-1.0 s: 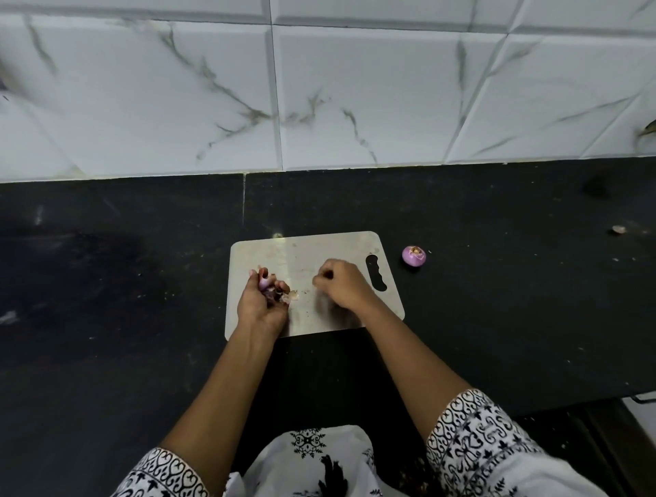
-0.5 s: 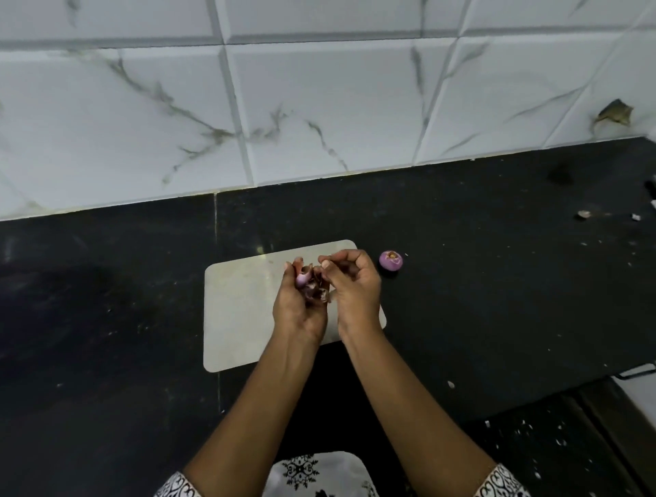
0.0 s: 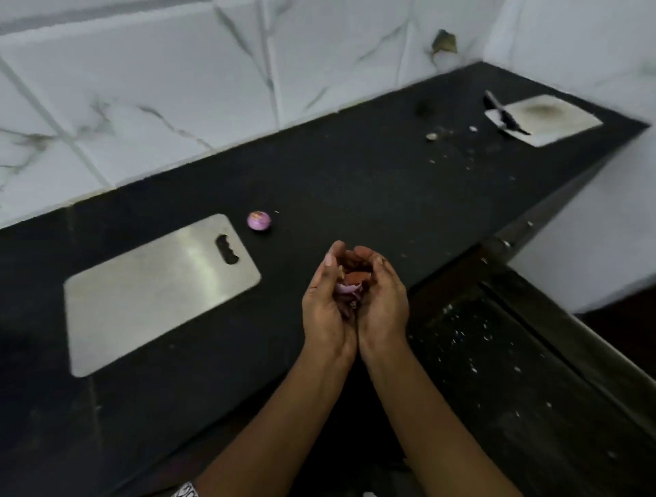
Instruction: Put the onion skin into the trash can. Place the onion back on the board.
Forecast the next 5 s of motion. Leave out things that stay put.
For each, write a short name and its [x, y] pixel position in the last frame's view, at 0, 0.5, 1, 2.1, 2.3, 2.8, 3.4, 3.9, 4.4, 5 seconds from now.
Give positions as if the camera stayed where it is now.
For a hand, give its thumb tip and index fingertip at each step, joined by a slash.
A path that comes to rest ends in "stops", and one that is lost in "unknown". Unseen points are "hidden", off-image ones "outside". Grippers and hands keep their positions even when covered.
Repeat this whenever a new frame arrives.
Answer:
bunch of purple onion skins: [350, 290] [455, 419] [406, 416] hidden hidden hidden hidden hidden hidden hidden
left hand: [337, 256]/[348, 245] [441, 396]/[454, 391] [390, 406]/[396, 412] [389, 397]/[397, 402] [387, 391]/[397, 404] [395, 413]/[399, 416] [421, 427]/[415, 413] [361, 390]/[367, 375] [166, 313]/[166, 296] [163, 295]/[142, 273]
right hand: [371, 260]/[351, 252] [473, 402]/[460, 397] [412, 412]/[404, 411] [407, 397]/[397, 403] [428, 401]/[403, 394] [409, 411]/[406, 407] [428, 424]/[422, 415] [392, 387]/[379, 371] [239, 306]/[227, 293] [182, 287]/[186, 256]

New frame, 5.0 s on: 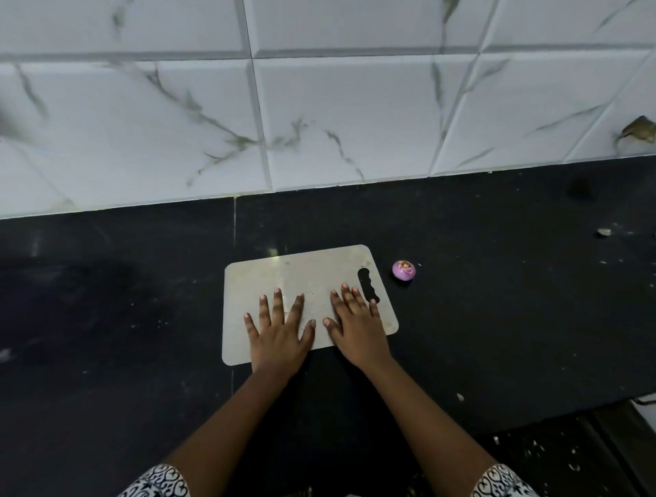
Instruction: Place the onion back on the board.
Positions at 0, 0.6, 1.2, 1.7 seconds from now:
peeled red onion: [404, 271] [402, 270] [316, 293] [310, 295]
left hand: [311, 319]/[297, 290] [314, 316]/[286, 287] [309, 315]/[273, 289] [308, 314]/[273, 288]
right hand: [326, 316]/[335, 286] [393, 276]/[402, 254] [309, 305]/[310, 278] [301, 307]/[309, 282]

